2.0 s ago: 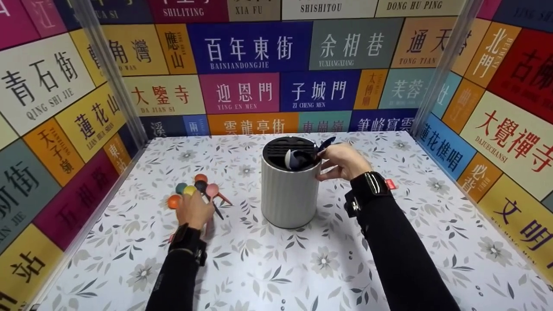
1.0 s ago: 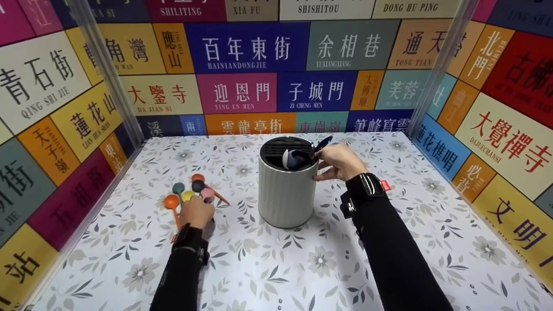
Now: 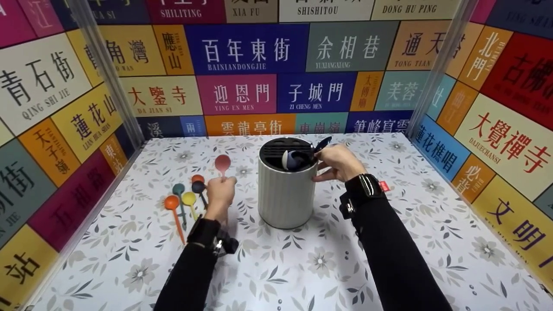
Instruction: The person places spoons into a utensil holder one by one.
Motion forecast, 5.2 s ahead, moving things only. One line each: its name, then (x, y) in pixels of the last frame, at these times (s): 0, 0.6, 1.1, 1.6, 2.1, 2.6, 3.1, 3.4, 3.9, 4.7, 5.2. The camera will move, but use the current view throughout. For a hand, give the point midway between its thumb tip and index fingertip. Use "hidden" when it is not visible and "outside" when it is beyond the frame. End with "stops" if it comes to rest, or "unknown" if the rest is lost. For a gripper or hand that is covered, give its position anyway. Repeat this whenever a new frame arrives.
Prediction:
pink spoon: (223, 164) (238, 135) (256, 110) (263, 104) (267, 115) (272, 152) stops
orange spoon: (172, 204) (172, 204) (172, 204) (172, 204) (172, 204) (172, 204) (172, 204) (172, 204) (172, 204) (172, 204) (182, 199)
left hand: (237, 180) (258, 152) (276, 128) (281, 122) (284, 131) (271, 103) (252, 114) (242, 131) (214, 159) (184, 202) (186, 204)

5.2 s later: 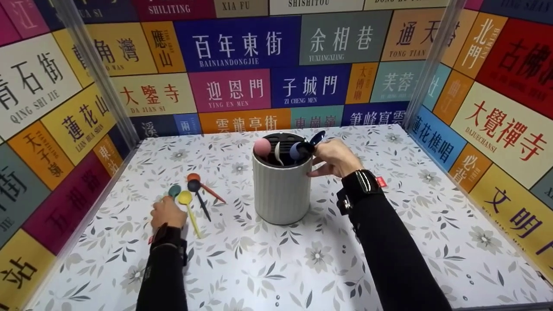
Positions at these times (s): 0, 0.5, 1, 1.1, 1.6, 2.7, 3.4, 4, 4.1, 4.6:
orange spoon: (177, 198) (187, 193) (196, 189) (201, 186) (218, 168) (229, 117) (250, 100) (262, 120) (260, 121) (274, 139)
left hand: (183, 203) (193, 199) (207, 196) (211, 192) (230, 174) (252, 121) (271, 107) (282, 119) (282, 120) (284, 104)

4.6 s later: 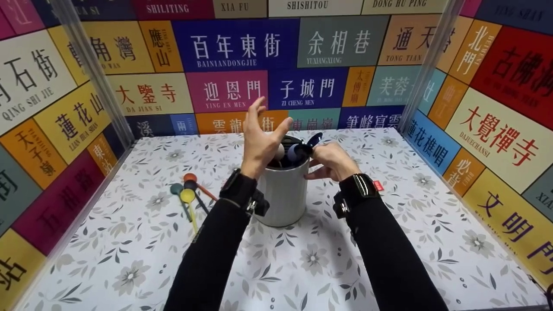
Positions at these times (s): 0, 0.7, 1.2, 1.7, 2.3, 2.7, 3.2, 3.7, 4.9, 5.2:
orange spoon: (270, 140) (288, 163) stops
yellow spoon: (188, 197) hidden hidden hidden hidden (191, 187) (193, 179) (200, 168) (227, 120) (230, 108)
left hand: (282, 106) (230, 111) (204, 144) (200, 185) (204, 196) (203, 193) (207, 185) (212, 173) (247, 124) (249, 112)

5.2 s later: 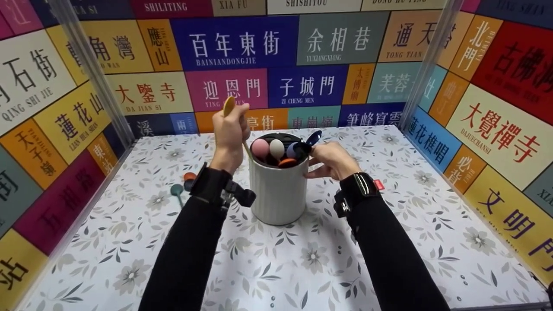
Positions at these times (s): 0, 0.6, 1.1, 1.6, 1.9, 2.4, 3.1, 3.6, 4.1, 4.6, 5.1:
yellow spoon: (229, 106) (251, 122) (261, 132) (278, 157) stops
teal green spoon: (176, 190) (176, 190) (176, 190) (176, 190) (176, 190) (176, 190) (176, 190) (176, 190) (184, 188) (191, 190) (195, 185)
left hand: (248, 111) (270, 123) (280, 133) (266, 110) (249, 111) (216, 125) (180, 164) (186, 186) (192, 198) (195, 202) (199, 197)

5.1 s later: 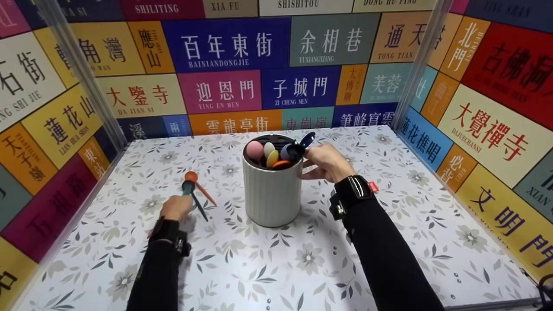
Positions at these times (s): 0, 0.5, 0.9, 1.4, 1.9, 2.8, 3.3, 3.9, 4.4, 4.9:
teal green spoon: (188, 188) (187, 185) (199, 173) (214, 150) (218, 121) (234, 101) (250, 114) (260, 138) (267, 156) (267, 156)
left hand: (193, 200) (194, 194) (206, 183) (227, 163) (236, 133) (258, 111) (269, 123) (274, 109) (261, 106) (229, 121)

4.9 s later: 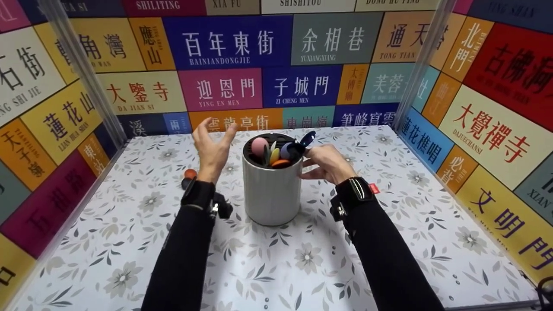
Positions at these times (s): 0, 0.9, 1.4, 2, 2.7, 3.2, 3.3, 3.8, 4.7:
dark navy spoon: (186, 184) (186, 184) (186, 184) (189, 188) (193, 188) (193, 182) (193, 180) (198, 169) (213, 148)
left hand: (230, 119) (195, 179) (201, 194) (197, 198) (196, 198) (201, 195) (203, 193) (208, 180) (235, 152)

